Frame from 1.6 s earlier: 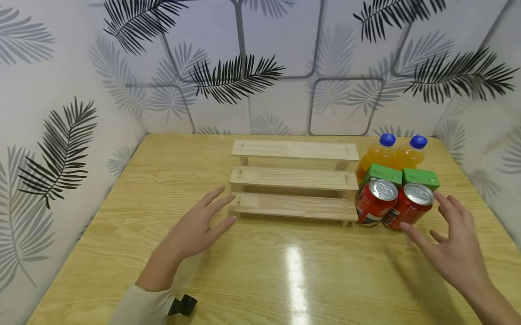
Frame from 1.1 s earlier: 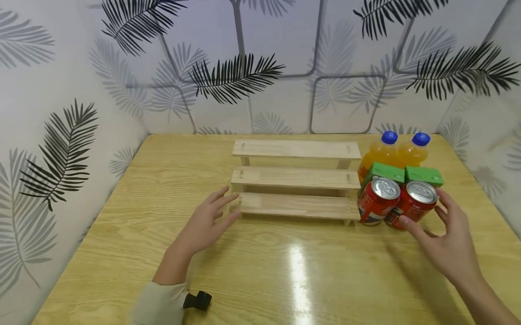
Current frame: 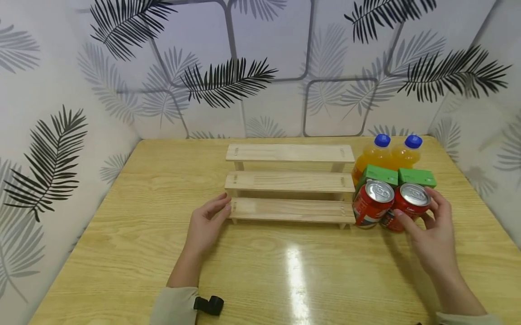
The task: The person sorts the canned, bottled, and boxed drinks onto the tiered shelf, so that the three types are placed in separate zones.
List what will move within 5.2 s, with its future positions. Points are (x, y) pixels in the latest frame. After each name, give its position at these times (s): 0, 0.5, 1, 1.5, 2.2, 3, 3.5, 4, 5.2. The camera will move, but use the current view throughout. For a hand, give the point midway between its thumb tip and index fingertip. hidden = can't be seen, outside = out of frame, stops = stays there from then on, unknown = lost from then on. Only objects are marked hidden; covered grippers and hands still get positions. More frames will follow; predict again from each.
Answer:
red soda can: (406, 207) (407, 207) (407, 207) (411, 207) (430, 204) (432, 193) (405, 183) (378, 181) (329, 170)
right hand: (400, 196) (398, 198) (399, 199) (404, 198) (423, 192) (424, 176) (398, 168) (371, 167) (322, 159)

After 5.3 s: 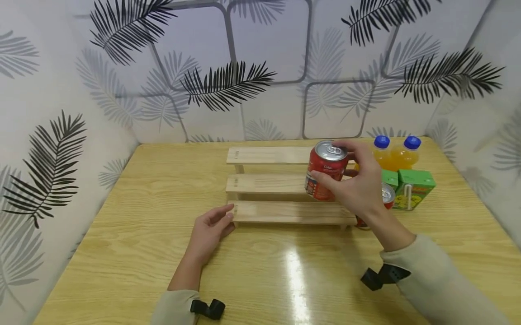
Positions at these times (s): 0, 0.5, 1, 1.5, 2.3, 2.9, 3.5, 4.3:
red soda can: (326, 170) (303, 167) (286, 160) (275, 156) (264, 144) (260, 140) (255, 137) (256, 137)
right hand: (320, 159) (298, 156) (280, 151) (271, 145) (262, 134) (256, 130) stops

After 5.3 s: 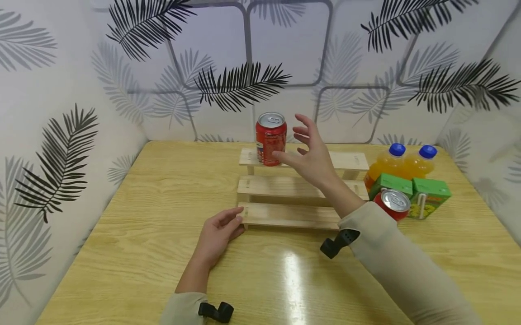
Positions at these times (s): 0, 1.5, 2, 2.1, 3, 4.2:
right hand: (284, 136) (307, 164) (313, 172) (315, 174) (336, 185) (379, 180)

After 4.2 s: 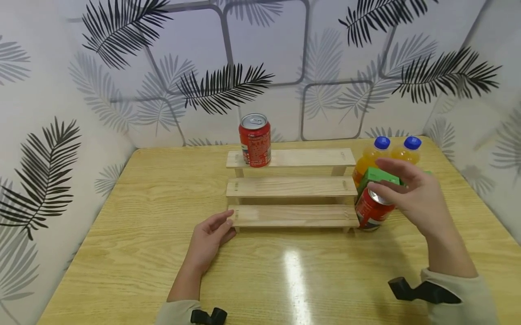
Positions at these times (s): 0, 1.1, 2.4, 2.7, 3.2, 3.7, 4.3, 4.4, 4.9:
red soda can: (374, 209) (374, 209) (375, 206) (374, 205) (374, 205) (375, 205) (380, 201) (381, 200) (382, 194)
right hand: (365, 174) (375, 189) (369, 199) (368, 200) (368, 199) (369, 198) (378, 193) (379, 192) (380, 185)

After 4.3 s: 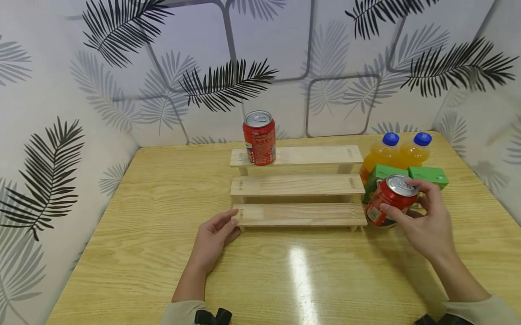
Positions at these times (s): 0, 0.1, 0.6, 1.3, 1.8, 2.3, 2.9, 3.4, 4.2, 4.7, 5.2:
red soda can: (391, 200) (392, 199) (393, 192) (376, 181) (367, 171) (356, 162) (350, 152) (345, 146) (339, 140) stops
right hand: (386, 191) (388, 190) (389, 183) (373, 171) (363, 161) (353, 153) (347, 141) (342, 135) (333, 129) stops

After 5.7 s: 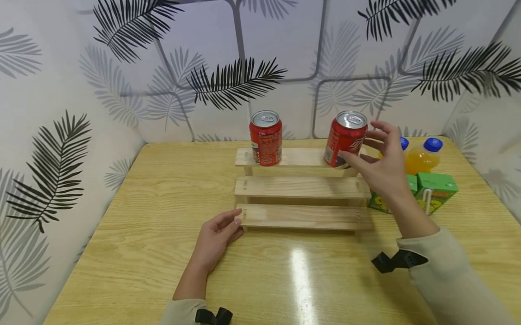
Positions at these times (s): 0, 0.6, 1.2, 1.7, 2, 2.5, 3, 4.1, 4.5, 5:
right hand: (350, 139) (354, 151) (360, 155) (368, 155) (379, 154) (400, 153) (431, 150) (428, 163) stops

